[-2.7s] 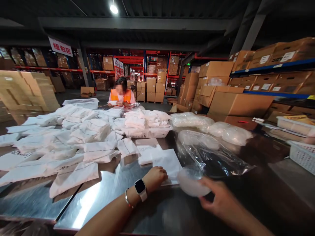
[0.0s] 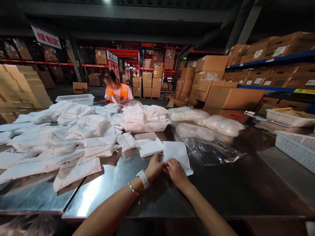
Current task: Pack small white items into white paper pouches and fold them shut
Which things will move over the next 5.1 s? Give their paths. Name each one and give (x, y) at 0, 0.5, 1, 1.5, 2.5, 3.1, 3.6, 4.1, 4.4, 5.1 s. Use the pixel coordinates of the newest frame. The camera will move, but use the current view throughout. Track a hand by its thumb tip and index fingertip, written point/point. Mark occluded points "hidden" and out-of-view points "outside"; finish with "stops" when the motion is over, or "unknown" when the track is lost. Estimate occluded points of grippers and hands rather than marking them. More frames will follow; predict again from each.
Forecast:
white paper pouch: (177, 156) (182, 161) (190, 171) (190, 185) (171, 193) (168, 194) (167, 191) (170, 191) (167, 181) (161, 161)
left hand: (166, 165)/(164, 156) (166, 174)/(169, 161) (169, 169)/(182, 159) (170, 177)/(179, 179) (152, 190)/(156, 199) (148, 183)/(150, 178) (147, 184)/(150, 192) (155, 189)/(159, 174) (160, 188)/(162, 175) (155, 168)/(162, 162)
right hand: (169, 167)/(166, 169) (252, 184)/(233, 179) unknown

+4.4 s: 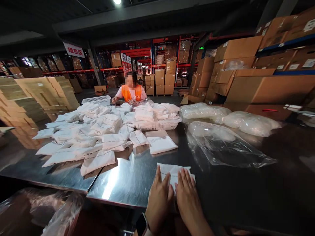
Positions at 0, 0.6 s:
white paper pouch: (175, 178) (167, 158)
left hand: (168, 184)/(170, 172) (161, 164)/(168, 160)
right hand: (176, 183)/(176, 170) (186, 180)/(174, 179)

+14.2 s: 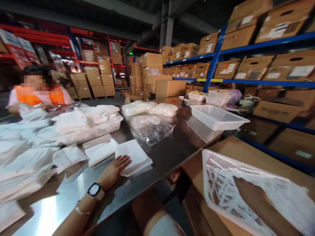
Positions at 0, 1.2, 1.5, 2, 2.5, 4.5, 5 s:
white paper pouch: (133, 157) (127, 157) (128, 171) (128, 175) (129, 174) hidden hidden
left hand: (122, 168)/(133, 161) (113, 151)/(124, 154) (112, 171)/(121, 179) (107, 178)/(113, 189) (111, 177)/(117, 183) unknown

